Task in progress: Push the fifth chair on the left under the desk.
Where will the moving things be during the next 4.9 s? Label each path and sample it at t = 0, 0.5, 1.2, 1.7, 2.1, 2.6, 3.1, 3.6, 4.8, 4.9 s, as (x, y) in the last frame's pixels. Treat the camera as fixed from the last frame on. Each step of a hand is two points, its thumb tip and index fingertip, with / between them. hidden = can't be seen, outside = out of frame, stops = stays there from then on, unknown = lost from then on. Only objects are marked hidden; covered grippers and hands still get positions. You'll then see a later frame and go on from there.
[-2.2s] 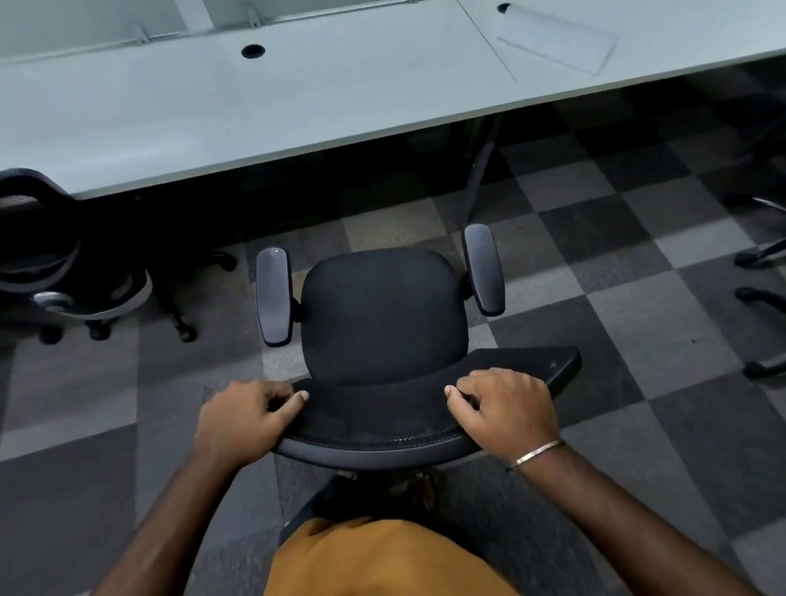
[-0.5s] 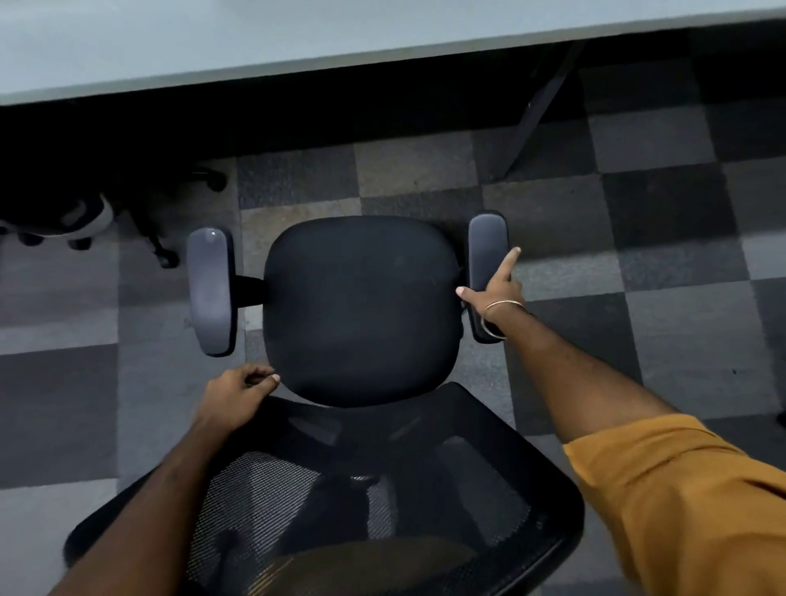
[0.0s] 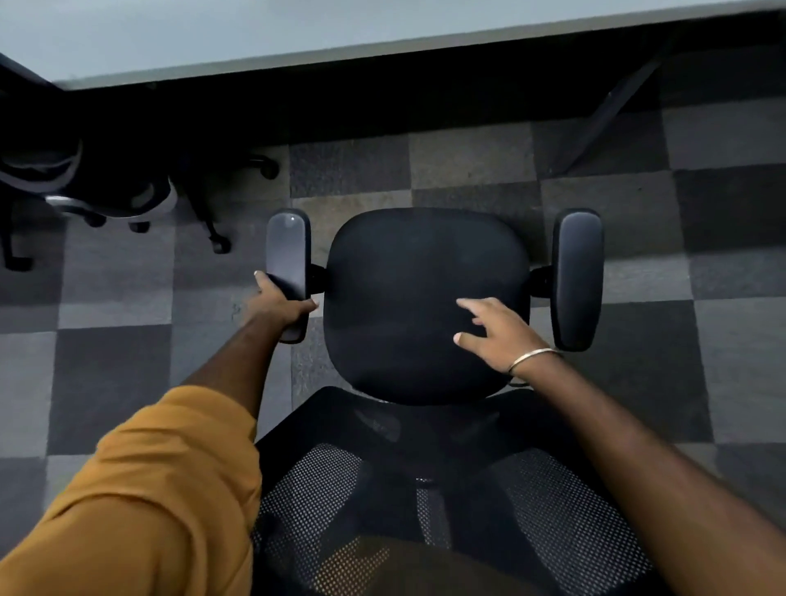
black mesh-back office chair: (427, 399) (427, 399) (427, 399) (427, 399) (429, 390) (425, 361) (378, 294) (336, 255) (412, 245) (420, 241)
left hand: (315, 304)/(255, 274) (317, 308)/(267, 276) (300, 464)/(322, 389) (368, 595)/(361, 517) outside (334, 579)/(329, 576) (280, 423)/(276, 436) (111, 284)/(130, 298) (350, 311)/(357, 307) (364, 322)/(376, 284)
right hand: (457, 337)/(462, 302) (450, 336)/(453, 296) (468, 484)/(476, 410) outside/(541, 545) outside (630, 554)/(597, 533) (528, 373)/(507, 376) (307, 390)/(337, 363) (515, 354)/(552, 325) (537, 343)/(574, 312)

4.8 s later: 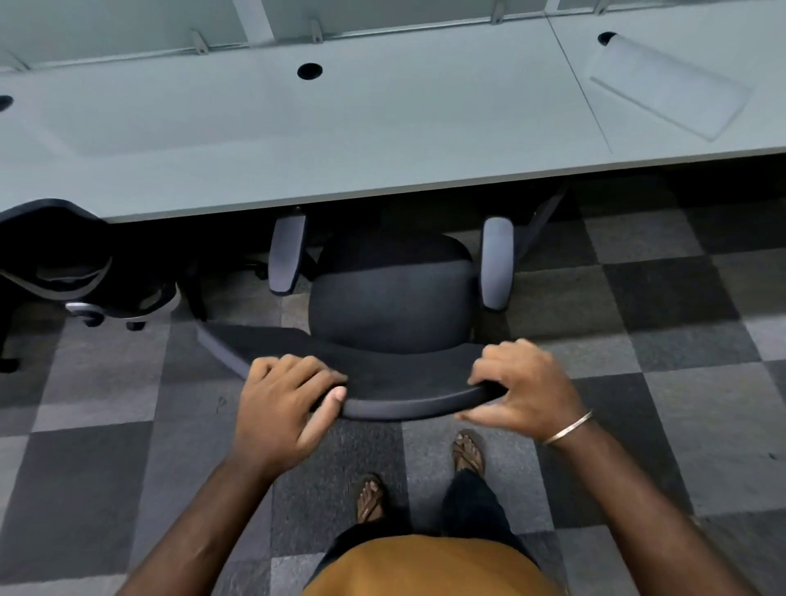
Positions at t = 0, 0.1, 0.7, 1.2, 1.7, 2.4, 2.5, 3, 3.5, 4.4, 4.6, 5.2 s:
black mesh-back office chair: (387, 334) (393, 331) (439, 312) (469, 301) (509, 239) (494, 233) (499, 237) (485, 231) (452, 216) (459, 210) (458, 212) (483, 208)
left hand: (338, 384)/(343, 382) (348, 391)/(356, 364) (407, 355)/(423, 313) (481, 331)/(454, 301) (547, 230)/(504, 215) (477, 218)/(454, 216) (488, 227)/(464, 229) (460, 216)/(440, 209) (413, 179)/(400, 173) (430, 176)/(413, 168) (424, 182)/(414, 173) (494, 201)/(500, 158)
right hand: (458, 411)/(483, 389) (472, 402)/(496, 378) (581, 328)/(594, 310) (584, 308)/(578, 291) (619, 221)/(613, 201) (585, 219)/(583, 194) (593, 227)/(589, 199) (577, 206)/(573, 187) (519, 172)/(544, 161) (530, 180)/(549, 164) (530, 180)/(542, 161) (550, 202)/(571, 138)

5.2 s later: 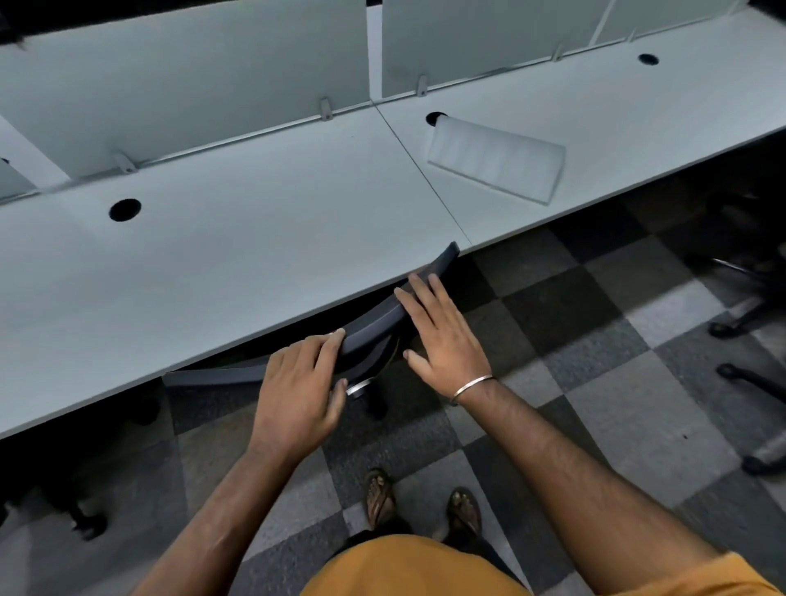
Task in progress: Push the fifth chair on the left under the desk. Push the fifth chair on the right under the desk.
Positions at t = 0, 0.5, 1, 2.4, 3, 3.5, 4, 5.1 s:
black mesh-back office chair: (768, 393) (768, 393) (768, 393) (768, 393) (768, 393) outside outside outside
left hand: (342, 382)/(336, 331) (406, 452)/(417, 404) (565, 511)/(551, 445) outside outside outside outside outside
right hand: (408, 350)/(406, 287) (476, 431)/(479, 374) (646, 539)/(665, 494) outside outside outside outside outside

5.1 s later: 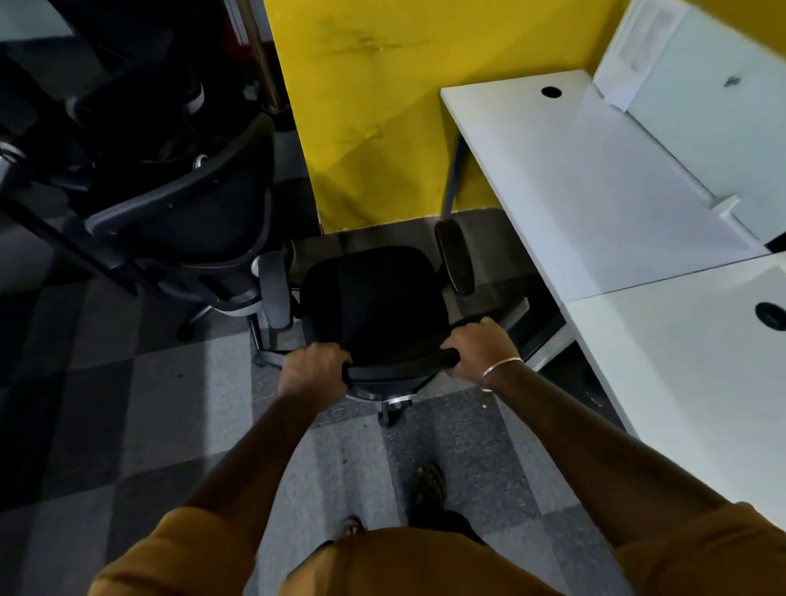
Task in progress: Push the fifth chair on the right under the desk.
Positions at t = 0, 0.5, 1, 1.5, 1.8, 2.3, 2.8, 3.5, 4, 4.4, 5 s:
black mesh-back office chair: (378, 332) (396, 379) (395, 437) (401, 534) (400, 586) outside outside outside outside outside outside
left hand: (345, 372)/(349, 369) (331, 451)/(335, 446) outside/(333, 574) outside outside outside outside unknown
right hand: (443, 367)/(445, 348) (441, 476)/(445, 449) outside/(463, 593) outside outside outside outside unknown

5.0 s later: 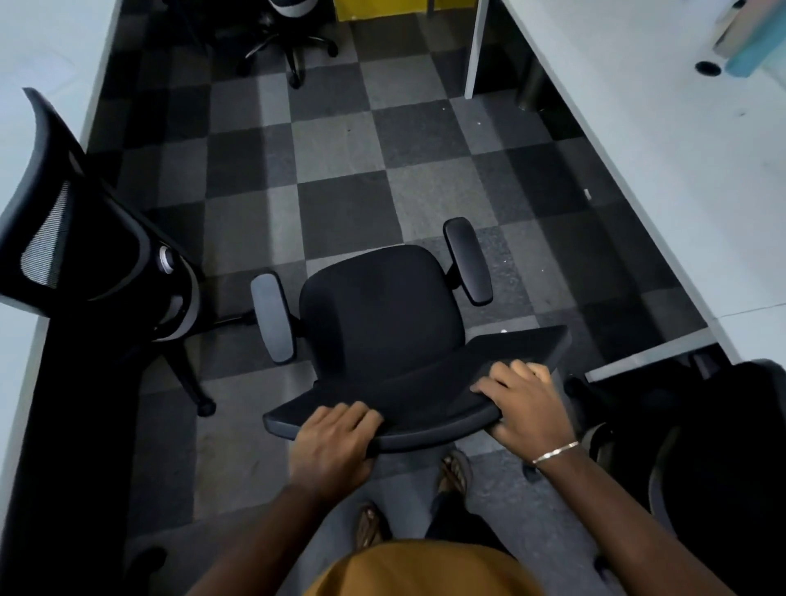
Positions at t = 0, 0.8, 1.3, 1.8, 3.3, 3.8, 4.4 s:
black mesh-back office chair: (393, 350) (378, 251) (387, 205) (365, 171) (412, 109) (451, 116) (549, 164)
left hand: (370, 445)/(373, 431) (297, 285)/(300, 272) (311, 232)/(319, 221) (294, 171)/(307, 168) (363, 98)/(372, 99) (401, 104)/(410, 97) (501, 143)/(511, 137)
right hand: (493, 423)/(477, 395) (398, 309)/(408, 289) (408, 256)/(435, 249) (350, 228)/(379, 228) (365, 149)/(380, 154) (418, 169)/(436, 167) (548, 232)/(566, 225)

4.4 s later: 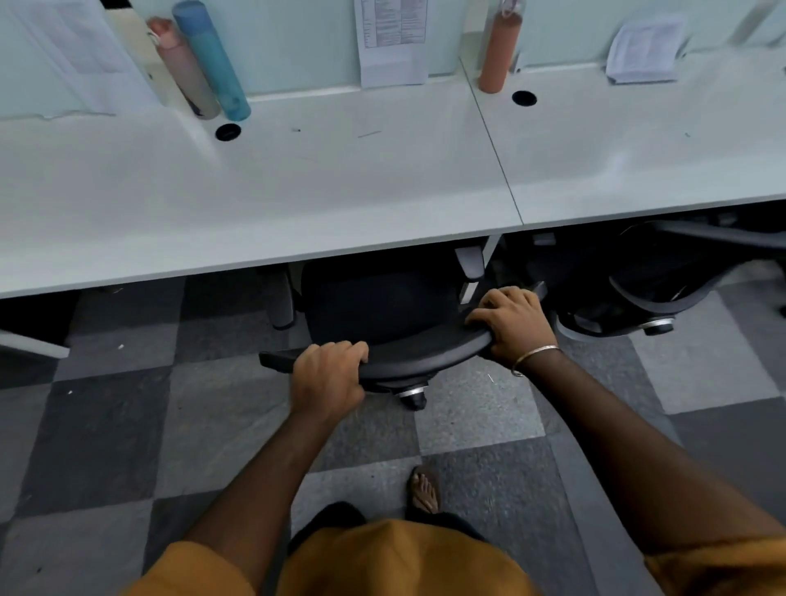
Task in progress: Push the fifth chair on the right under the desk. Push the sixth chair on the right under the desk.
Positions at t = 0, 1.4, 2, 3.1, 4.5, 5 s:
black mesh-back office chair: (395, 334) (417, 249) (433, 259) (427, 253) (359, 293) hidden
left hand: (347, 387)/(355, 376) (367, 271)/(373, 252) (359, 303)/(360, 287) (378, 282)/(378, 255) (129, 511)/(86, 500) outside
right hand: (484, 355)/(473, 332) (491, 253)/(482, 239) (507, 270)/(500, 262) (478, 268)/(467, 244) (197, 427)/(168, 411) outside

